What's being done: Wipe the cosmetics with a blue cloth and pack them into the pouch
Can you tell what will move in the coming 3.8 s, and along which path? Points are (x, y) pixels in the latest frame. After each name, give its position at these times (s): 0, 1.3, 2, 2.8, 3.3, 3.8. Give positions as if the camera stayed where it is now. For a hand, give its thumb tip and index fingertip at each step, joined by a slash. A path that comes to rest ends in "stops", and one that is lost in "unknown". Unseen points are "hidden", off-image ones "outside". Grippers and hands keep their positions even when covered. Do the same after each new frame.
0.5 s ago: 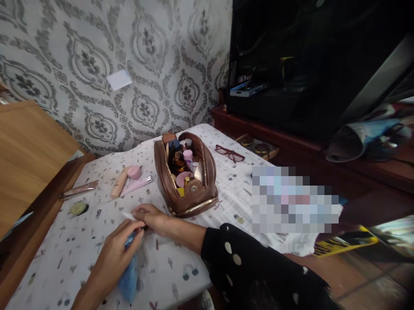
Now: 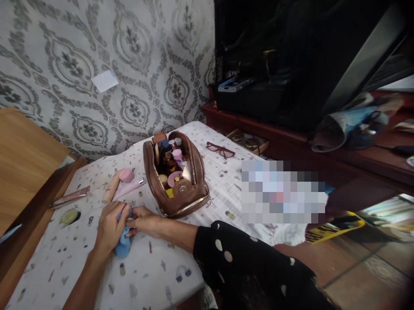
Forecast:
blue cloth: (123, 244) (112, 235) (112, 235) (108, 236) stops
left hand: (129, 206)/(128, 216) (105, 205)/(108, 205) (109, 206)/(111, 206) (101, 207)/(104, 207) stops
right hand: (117, 228)/(118, 221) (126, 206)/(133, 206) (121, 216)/(125, 212) (123, 213)/(127, 197) (121, 215)/(126, 208) (117, 214)/(132, 217)

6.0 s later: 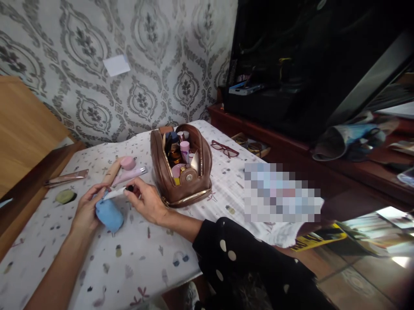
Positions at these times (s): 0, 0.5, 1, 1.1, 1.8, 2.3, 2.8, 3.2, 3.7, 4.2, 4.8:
blue cloth: hidden (110, 215) (114, 215) (114, 216) (115, 215) (116, 215) (117, 217) (120, 204) (128, 184) (125, 180) (120, 208)
white tube with black cap: (117, 193) (113, 188) (187, 144) (183, 151) hidden hidden hidden hidden hidden hidden hidden
round pink jar: (128, 163) (128, 163) (128, 163) (128, 163) (128, 163) (128, 163) (128, 163) (128, 163) (133, 159) (132, 174) (130, 200)
right hand: (123, 193)/(124, 190) (111, 196)/(108, 188) (193, 153)/(191, 148) (189, 160)/(186, 157) (181, 154)/(171, 152) (159, 178)/(144, 174) (126, 206)/(119, 204) (130, 205)/(122, 206) (132, 209)/(122, 209) (133, 200)/(130, 187) (128, 211)/(126, 192)

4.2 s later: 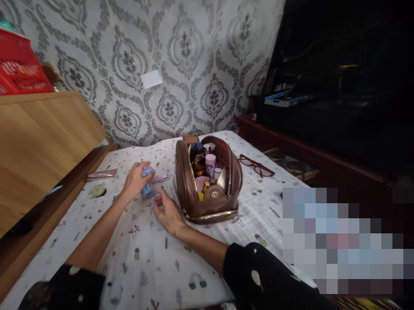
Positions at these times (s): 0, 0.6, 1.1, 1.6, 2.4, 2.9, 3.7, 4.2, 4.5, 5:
blue cloth: (148, 184) (141, 212) (140, 218) (143, 216) (143, 219) (140, 219) (165, 176) (172, 167) stops
round pink jar: (154, 179) (151, 206) (152, 200) (154, 200) (153, 201) (149, 205) (205, 143) (211, 146) (206, 154) (202, 157)
left hand: (151, 173)/(150, 163) (145, 190)/(146, 191) (141, 194)/(153, 188) (147, 198)/(152, 189) (143, 196)/(151, 192) (136, 189)/(146, 196) (178, 145)/(184, 144) (193, 153)/(196, 155) (188, 152)/(188, 155) (186, 152)/(186, 156)
right hand: (154, 206)/(151, 192) (148, 216)/(148, 197) (144, 210)/(150, 193) (147, 209)/(153, 194) (143, 212)/(149, 193) (142, 218)/(145, 194) (198, 152)/(204, 135) (207, 152)/(208, 136) (204, 160)/(200, 146) (199, 160)/(198, 158)

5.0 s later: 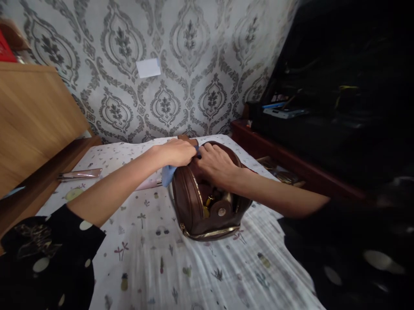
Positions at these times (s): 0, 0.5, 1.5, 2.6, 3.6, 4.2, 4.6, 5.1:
blue cloth: (168, 175) (169, 177) (98, 227) (121, 219) (133, 226) (129, 234) (131, 224) (132, 227)
small green jar: (74, 194) (74, 194) (73, 197) hidden (150, 206) (143, 218) (147, 207) (146, 208)
left hand: (187, 158)/(186, 161) (192, 153)/(192, 157) (89, 199)/(95, 196) (128, 200)/(129, 199) (135, 210)/(141, 200) (125, 209)/(142, 210) (143, 220)/(141, 201) (140, 220)/(141, 203)
right hand: (201, 168)/(199, 164) (204, 162)/(202, 162) (133, 230)/(127, 230) (139, 225)/(138, 204) (137, 219)/(142, 208) (134, 222)/(138, 223) (138, 218)/(142, 208) (135, 221)/(143, 216)

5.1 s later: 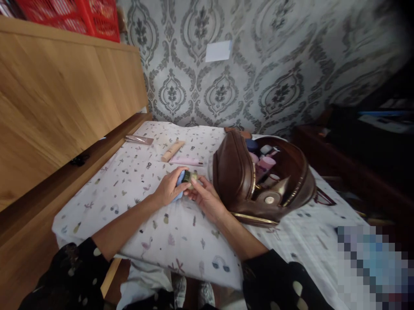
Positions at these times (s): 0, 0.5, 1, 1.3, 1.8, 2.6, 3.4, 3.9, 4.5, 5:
blue cloth: (180, 185) (181, 187) (178, 185) (178, 185) (178, 184) (183, 184) (178, 188) (180, 188) (232, 196) (228, 197)
small green jar: (190, 177) (193, 181) (192, 179) (191, 179) (190, 183) (191, 189) (187, 182) (193, 193) (275, 159) (258, 169)
left hand: (189, 182)/(189, 171) (194, 188)/(198, 169) (190, 183)/(192, 170) (190, 187)/(189, 168) (190, 188)/(187, 168) (192, 191)/(195, 176) (191, 188)/(189, 171) (196, 200)/(195, 183) (233, 195)/(253, 184) (228, 197)/(250, 185)
right hand: (191, 178)/(190, 180) (198, 169)/(189, 185) (197, 171)/(191, 181) (198, 171)/(192, 181) (201, 172)/(190, 185) (197, 176)/(187, 191) (196, 173)/(187, 189) (197, 191)/(194, 190) (269, 163)/(277, 156) (259, 176)/(252, 160)

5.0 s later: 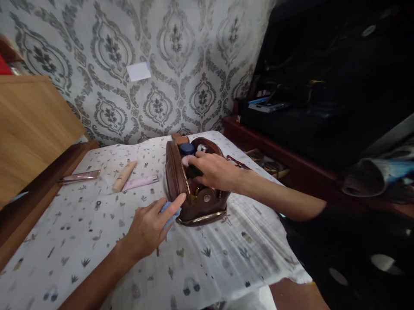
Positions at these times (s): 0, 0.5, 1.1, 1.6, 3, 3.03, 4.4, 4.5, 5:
blue cloth: (170, 214) (173, 214) (170, 216) (125, 213) (99, 194) (98, 193) (110, 210) (110, 209) (103, 212)
small green jar: (196, 171) hidden hidden (199, 179) stops
shiny rose-gold tube: (80, 177) (80, 177) (80, 177) (80, 177) (106, 179) (107, 179) (115, 181) (115, 180) (122, 199)
left hand: (172, 213)/(185, 194) (174, 214)/(185, 193) (169, 217)/(177, 194) (118, 196)/(124, 186) unknown
right hand: (196, 178)/(188, 166) (198, 170)/(189, 169) (195, 169)/(193, 171) (179, 220)/(183, 233) (142, 234)/(140, 241) (142, 234)/(140, 241) (140, 231)/(139, 238) (140, 231)/(138, 237) (141, 229)/(138, 234)

